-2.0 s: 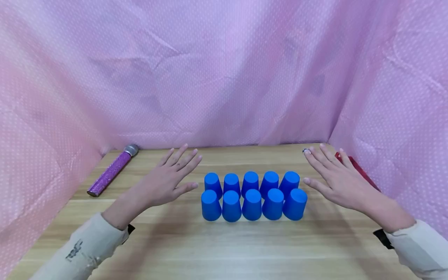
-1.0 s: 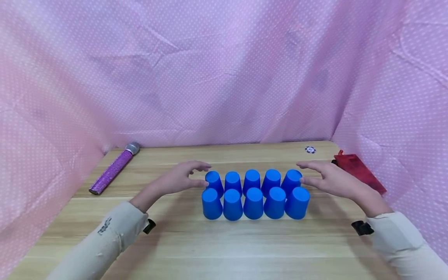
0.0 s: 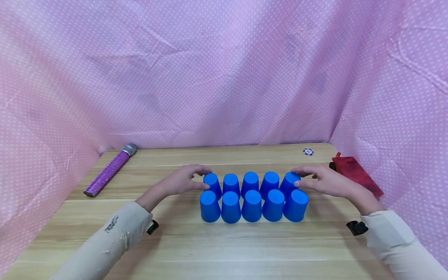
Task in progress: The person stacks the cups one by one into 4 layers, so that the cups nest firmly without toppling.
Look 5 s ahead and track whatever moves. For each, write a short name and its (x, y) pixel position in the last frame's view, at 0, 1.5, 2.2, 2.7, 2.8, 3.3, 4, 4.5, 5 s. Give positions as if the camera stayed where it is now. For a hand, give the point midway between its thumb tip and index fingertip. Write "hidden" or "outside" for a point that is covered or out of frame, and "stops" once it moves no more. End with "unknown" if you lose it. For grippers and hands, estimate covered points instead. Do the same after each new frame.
blue plastic cup: (212, 184) (230, 160) (245, 161) stops
left hand: (209, 181) (228, 152) (244, 152) (246, 154) (246, 155) (247, 156) (237, 155) (227, 175) (228, 181)

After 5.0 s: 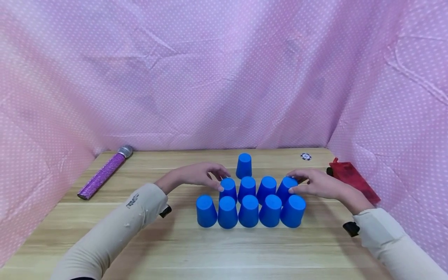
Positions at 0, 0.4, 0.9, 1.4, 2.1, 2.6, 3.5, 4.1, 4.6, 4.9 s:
blue plastic cup: (287, 188) (287, 188) (287, 188) (287, 188) (289, 188) (287, 182) (265, 166) (262, 165) stops
right hand: (288, 185) (289, 185) (288, 185) (289, 185) (290, 186) (289, 176) (266, 159) unknown

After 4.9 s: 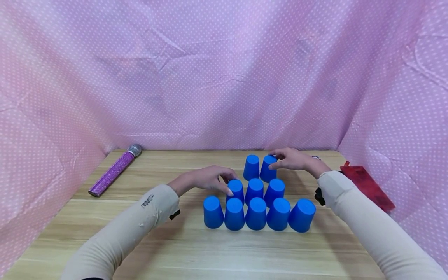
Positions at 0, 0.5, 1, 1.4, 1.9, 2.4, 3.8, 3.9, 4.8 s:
blue plastic cup: (235, 191) (235, 191) (235, 192) (235, 191) (235, 191) (236, 191) (235, 190) (235, 190) (229, 184)
right hand: (269, 161) (269, 162) (269, 162) (269, 163) (275, 159) (286, 169) (276, 187) (275, 187) (271, 184)

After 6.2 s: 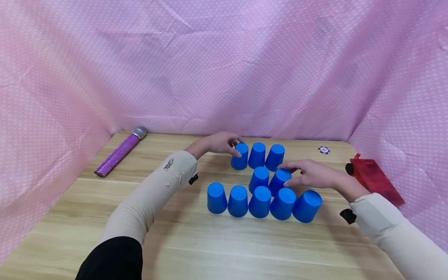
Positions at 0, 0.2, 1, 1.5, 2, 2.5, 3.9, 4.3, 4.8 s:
left hand: (241, 149) (241, 149) (241, 149) (241, 150) (244, 142) (257, 168) (264, 177) stops

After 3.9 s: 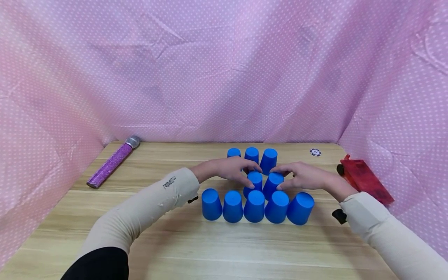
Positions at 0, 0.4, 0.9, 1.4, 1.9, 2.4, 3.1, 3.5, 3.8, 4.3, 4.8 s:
blue plastic cup: (274, 184) (274, 185) (274, 184) (274, 184) (275, 183) (285, 177) (289, 166) stops
right hand: (274, 180) (274, 180) (274, 181) (274, 181) (276, 179) (286, 168) (290, 159) stops

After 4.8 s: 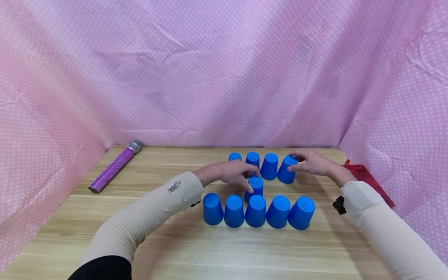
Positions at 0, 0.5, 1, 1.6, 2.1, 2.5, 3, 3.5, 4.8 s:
blue plastic cup: (255, 187) (255, 188) (255, 188) (255, 187) (255, 187) (255, 187) (255, 184) (248, 153) (244, 147)
right hand: (288, 162) (290, 161) (301, 168) (304, 204) stops

